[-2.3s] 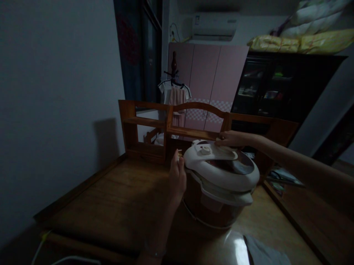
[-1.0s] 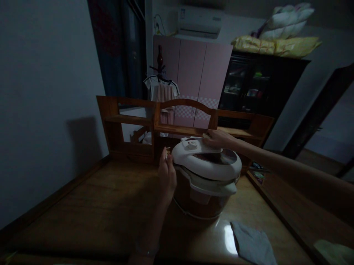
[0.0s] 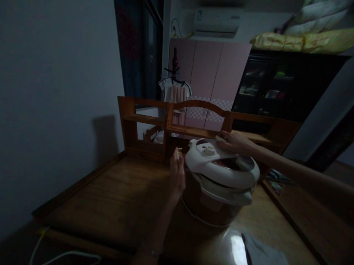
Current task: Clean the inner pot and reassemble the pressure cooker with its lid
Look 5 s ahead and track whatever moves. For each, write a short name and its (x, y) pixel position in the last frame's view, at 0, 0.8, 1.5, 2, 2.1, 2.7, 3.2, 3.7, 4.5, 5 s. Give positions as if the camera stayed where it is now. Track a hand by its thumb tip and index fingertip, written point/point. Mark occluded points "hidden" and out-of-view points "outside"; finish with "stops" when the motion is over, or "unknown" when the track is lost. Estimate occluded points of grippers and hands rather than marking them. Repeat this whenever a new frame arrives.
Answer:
white-rimmed pressure cooker lid: (222, 162) (221, 162) (221, 163) (221, 164) (222, 164) (218, 169) (220, 167) (221, 168) (226, 148) (245, 145)
brown and white pressure cooker body: (214, 197) (214, 196) (214, 197) (215, 198) (215, 200) (212, 208) stops
left hand: (180, 157)/(177, 148) (181, 157)/(178, 148) (181, 157)/(178, 148) (183, 155)/(179, 148) (181, 157)/(177, 149) (179, 172)/(169, 159) (184, 182)/(173, 156) (203, 189)/(189, 157) (212, 158)/(192, 124) (206, 134)/(202, 110)
right hand: (218, 142)/(219, 138) (217, 145)/(216, 139) (218, 145)/(218, 138) (219, 145)/(219, 138) (219, 146)/(219, 139) (214, 146)/(215, 141) (213, 145)/(214, 140) (213, 145)/(215, 140) (220, 119)/(222, 118) unknown

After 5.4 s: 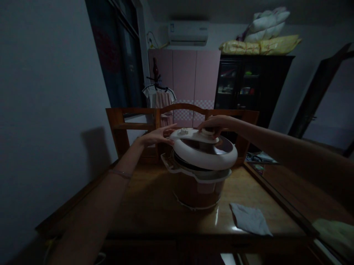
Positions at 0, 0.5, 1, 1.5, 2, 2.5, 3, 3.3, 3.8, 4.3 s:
left hand: (174, 144)/(179, 123) (172, 150)/(177, 131) (172, 152)/(177, 134) (163, 134)/(175, 139) (178, 147)/(176, 141) (178, 148)/(177, 141) (179, 149)/(177, 139) (180, 150)/(176, 141) (181, 151)/(176, 141) (184, 152)/(177, 143)
right hand: (198, 129)/(203, 130) (194, 135)/(198, 137) (194, 137)/(201, 139) (194, 135)/(200, 134) (193, 135)/(198, 136) (193, 133)/(199, 132) stops

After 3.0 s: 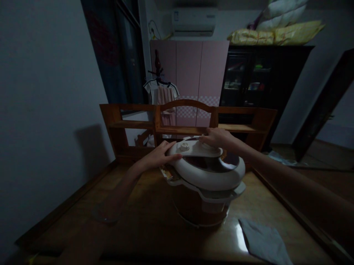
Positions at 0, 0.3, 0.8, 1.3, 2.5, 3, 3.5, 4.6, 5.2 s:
left hand: (180, 156)/(178, 143) (181, 157)/(177, 144) (183, 159)/(177, 145) (186, 161)/(179, 147) (176, 149)/(181, 139) (178, 146)/(181, 138) (178, 146)/(180, 139) (169, 167)/(171, 165) (165, 168)/(169, 165)
right hand: (199, 137)/(207, 135) (197, 137)/(202, 136) (197, 138)/(202, 136) (199, 138)/(204, 135) (197, 139)/(206, 135) (202, 143)/(197, 138) (198, 146)/(206, 140) (199, 140)/(206, 141) (199, 140)/(206, 140)

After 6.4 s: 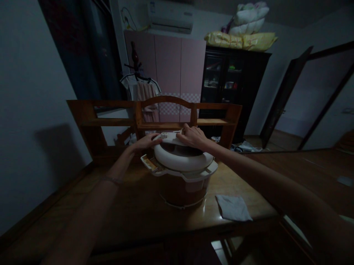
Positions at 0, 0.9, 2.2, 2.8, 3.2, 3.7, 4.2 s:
white-rimmed pressure cooker lid: (183, 152) (182, 151) (181, 151) (183, 152) (184, 148) (201, 122) (195, 145)
brown and white pressure cooker body: (183, 184) (186, 184) (187, 183) (184, 184) (184, 184) (184, 176) (185, 181)
left hand: (163, 140)/(163, 136) (162, 140)/(160, 137) (157, 141)/(156, 137) (157, 166)/(136, 158) (160, 165)/(146, 157) (160, 162)/(146, 160) (153, 169)/(142, 163)
right hand: (178, 133)/(184, 131) (215, 180)/(214, 168) (198, 192)/(216, 175) (173, 133)/(181, 130) (176, 130)/(183, 133) (191, 93)/(196, 105) (191, 127)/(183, 126)

